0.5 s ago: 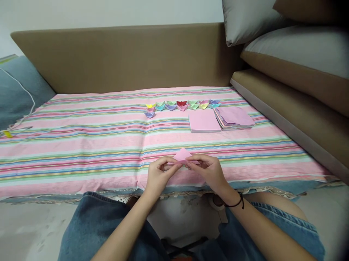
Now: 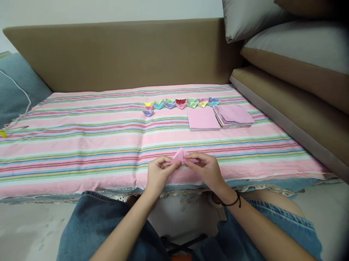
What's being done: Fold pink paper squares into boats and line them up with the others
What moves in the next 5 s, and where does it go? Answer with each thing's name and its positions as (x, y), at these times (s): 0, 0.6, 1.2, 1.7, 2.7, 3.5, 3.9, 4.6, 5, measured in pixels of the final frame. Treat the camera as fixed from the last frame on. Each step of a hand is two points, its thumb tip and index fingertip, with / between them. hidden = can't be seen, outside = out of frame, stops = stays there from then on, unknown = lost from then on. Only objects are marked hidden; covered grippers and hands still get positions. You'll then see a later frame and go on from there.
folded pink paper: (181, 156) (181, 157) (182, 157) (184, 157) (186, 155) (182, 160) (186, 156) (183, 162) (184, 163)
left hand: (181, 162)/(176, 164) (181, 161)/(176, 163) (182, 161)/(175, 165) (184, 164)/(171, 156) (179, 160)/(175, 152) (185, 165)/(169, 155) (180, 162)/(170, 149) (183, 165)/(178, 162) (184, 165)/(181, 166)
right hand: (185, 162)/(185, 159) (184, 162)/(186, 159) (184, 162)/(187, 160) (186, 162)/(191, 159) (188, 159)/(192, 156) (185, 164)/(189, 161) (187, 160)/(191, 157) (183, 166)/(188, 153) (184, 166)/(191, 152)

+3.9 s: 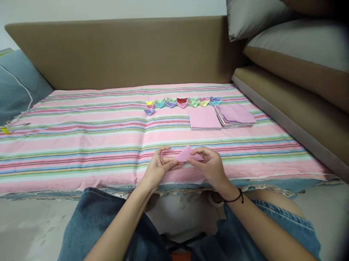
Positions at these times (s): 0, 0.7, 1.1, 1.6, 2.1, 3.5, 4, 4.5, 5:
folded pink paper: (187, 154) (184, 161) (185, 161) (186, 159) (184, 155) (192, 161) (195, 166) (191, 162) (184, 152)
left hand: (181, 161)/(171, 148) (184, 163)/(179, 161) (185, 163)/(182, 165) (182, 160)/(184, 163) (184, 163)/(186, 158) (184, 163)/(185, 156) (188, 169)/(188, 164) (182, 161)/(180, 163) (178, 156)/(177, 161)
right hand: (188, 159)/(192, 156) (184, 165)/(189, 152) (185, 165)/(192, 151) (188, 160)/(196, 148) (185, 160)/(186, 156) (189, 161)/(185, 154) (188, 167)/(187, 163) (192, 160)/(186, 159) (188, 160)/(195, 145)

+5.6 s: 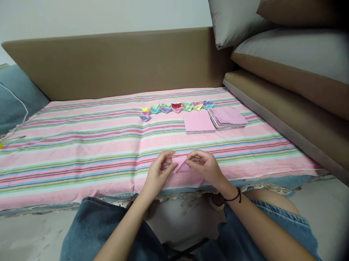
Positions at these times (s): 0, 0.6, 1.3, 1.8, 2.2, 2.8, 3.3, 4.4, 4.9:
left hand: (178, 165)/(175, 155) (179, 166)/(176, 161) (179, 164)/(174, 167) (179, 164)/(172, 166) (180, 166)/(170, 157) (180, 165)/(178, 165) (189, 175)/(182, 172) (184, 169)/(184, 176) (180, 167)/(178, 169)
right hand: (186, 161)/(188, 161) (183, 165)/(185, 165) (183, 166)/(187, 160) (184, 166)/(188, 158) (183, 167)/(188, 154) (184, 168)/(189, 153) (187, 162)/(196, 152) (184, 167)/(193, 155) (182, 168)/(192, 157)

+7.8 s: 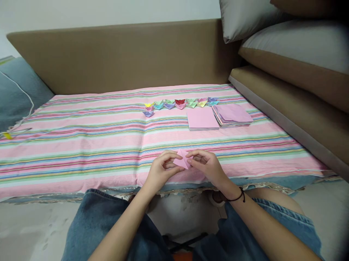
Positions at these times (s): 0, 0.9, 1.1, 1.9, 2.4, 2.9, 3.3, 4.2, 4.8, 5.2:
folded pink paper: (183, 159) (188, 162) (188, 164) (189, 165) (189, 164) (189, 165) (188, 165) stops
left hand: (184, 169)/(183, 160) (184, 165)/(181, 163) (185, 165)/(182, 165) (185, 165)/(183, 162) (183, 161)/(183, 162) (184, 163)/(183, 163) (185, 163)/(183, 162) (183, 162)/(170, 159) (184, 162)/(168, 162) (182, 161)/(167, 161)
right hand: (188, 160)/(187, 158) (189, 158)/(190, 159) (189, 158)/(190, 158) (190, 157)/(191, 158) (190, 157)/(192, 158) (190, 157)/(192, 158) (189, 158)/(193, 158) (185, 161)/(192, 152) stops

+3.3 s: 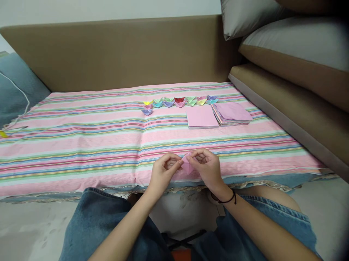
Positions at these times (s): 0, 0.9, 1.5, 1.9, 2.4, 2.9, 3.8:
folded pink paper: (187, 163) (185, 163) (187, 162) (186, 161) (183, 161) (182, 162) (180, 157)
left hand: (184, 161)/(182, 161) (182, 161)/(169, 157) (183, 161)/(167, 161) (181, 159)/(165, 159) (181, 160)/(168, 154) (183, 162)/(167, 155) (178, 158)/(171, 149)
right hand: (188, 157)/(192, 157) (184, 160)/(191, 150) (183, 162)/(193, 150) (183, 160)/(193, 149) (184, 160)/(186, 157) (182, 163)/(183, 160) (189, 157)/(183, 159)

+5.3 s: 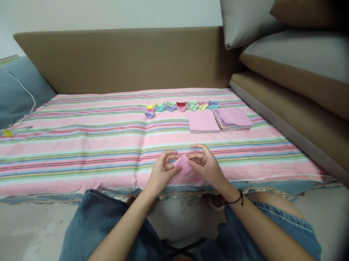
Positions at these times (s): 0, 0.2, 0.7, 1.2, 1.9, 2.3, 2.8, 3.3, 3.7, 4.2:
folded pink paper: (183, 165) (181, 162) (188, 174) (187, 171) (183, 161) (188, 162) (188, 163) (189, 165) (187, 165) (187, 162)
left hand: (184, 167)/(177, 154) (183, 166)/(176, 152) (184, 177)/(187, 169) (185, 167)/(182, 167) (181, 162)/(180, 162) (184, 165)/(181, 163) (185, 165)/(181, 166) (186, 165)/(176, 158) (183, 163)/(171, 158) (183, 163)/(167, 159)
right hand: (188, 161)/(192, 149) (186, 162)/(191, 151) (190, 166)/(191, 159) (189, 163)/(187, 162) (186, 162)/(186, 158) (190, 159)/(190, 159) (189, 160)/(191, 161) (187, 161)/(197, 155) (187, 160)/(195, 153) (186, 164)/(194, 150)

